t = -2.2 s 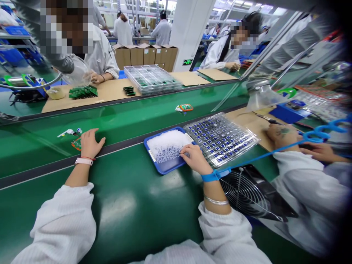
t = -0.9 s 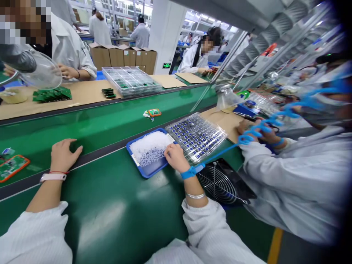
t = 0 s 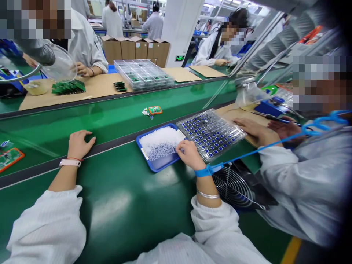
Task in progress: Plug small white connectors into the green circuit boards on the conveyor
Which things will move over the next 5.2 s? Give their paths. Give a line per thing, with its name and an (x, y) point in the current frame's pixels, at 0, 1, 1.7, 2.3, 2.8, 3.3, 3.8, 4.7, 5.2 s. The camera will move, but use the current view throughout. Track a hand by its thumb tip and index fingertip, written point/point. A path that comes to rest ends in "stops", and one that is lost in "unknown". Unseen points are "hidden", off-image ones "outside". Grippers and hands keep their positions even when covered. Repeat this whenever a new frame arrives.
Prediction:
green circuit board in orange casing with wired parts: (155, 111) (155, 111) (130, 117) (96, 126) (113, 169) (115, 183) (114, 184) (115, 180) (111, 185)
left hand: (95, 137)/(92, 134) (96, 136)/(94, 135) (125, 123)/(125, 123) (105, 131)/(92, 124) (116, 177)/(115, 162) (120, 172)/(122, 174) stops
right hand: (178, 149)/(176, 152) (177, 149)/(177, 152) (177, 148)/(176, 152) (172, 145)/(171, 147) (129, 165)/(130, 169) (124, 170)/(124, 173) (126, 169)/(125, 173) (176, 152)/(178, 155) (123, 170)/(123, 173)

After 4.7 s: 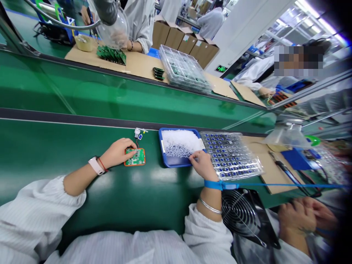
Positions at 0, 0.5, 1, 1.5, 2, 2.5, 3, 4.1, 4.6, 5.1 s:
green circuit board in orange casing with wired parts: (135, 157) (133, 159) (133, 161) (146, 148) (136, 138) (113, 101) (112, 111) (114, 123) stops
left hand: (136, 151)/(136, 151) (137, 149)/(138, 151) (136, 150)/(136, 153) (140, 168)/(140, 148) (126, 138)/(120, 127) (116, 106)/(105, 92) (121, 119)/(116, 108) (158, 164)/(159, 159) stops
right hand: (190, 157)/(190, 160) (140, 150)/(140, 154) (140, 151)/(139, 155) (147, 146)/(144, 151) (145, 147)/(143, 152) (216, 127)/(212, 130) (218, 141)/(215, 141) (217, 149)/(214, 146) (219, 150)/(213, 147) (220, 145)/(217, 145)

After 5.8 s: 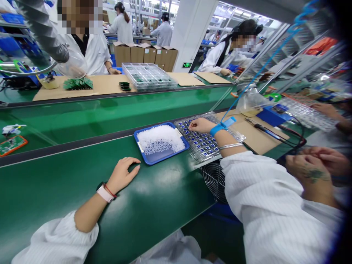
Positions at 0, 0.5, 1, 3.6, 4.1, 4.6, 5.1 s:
left hand: (139, 166)/(140, 164) (139, 166)/(141, 165) (139, 166)/(140, 164) (158, 189)/(158, 184) (184, 249)/(188, 235) (180, 257)/(187, 223) (172, 220)/(168, 188)
right hand: (191, 129)/(189, 130) (189, 126)/(194, 130) (193, 117)/(196, 121) (189, 123)/(192, 126) (194, 119)/(194, 123) stops

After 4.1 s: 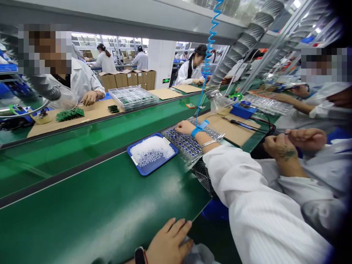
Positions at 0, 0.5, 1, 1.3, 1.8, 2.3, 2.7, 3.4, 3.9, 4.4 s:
left hand: (191, 256)/(193, 240) (187, 263)/(188, 226) (173, 227)/(165, 196) (172, 225)/(166, 197) (179, 238)/(172, 207) (181, 247)/(183, 225) (182, 246)/(175, 207) (184, 245)/(175, 208) (181, 240)/(175, 208) (180, 239)/(175, 208)

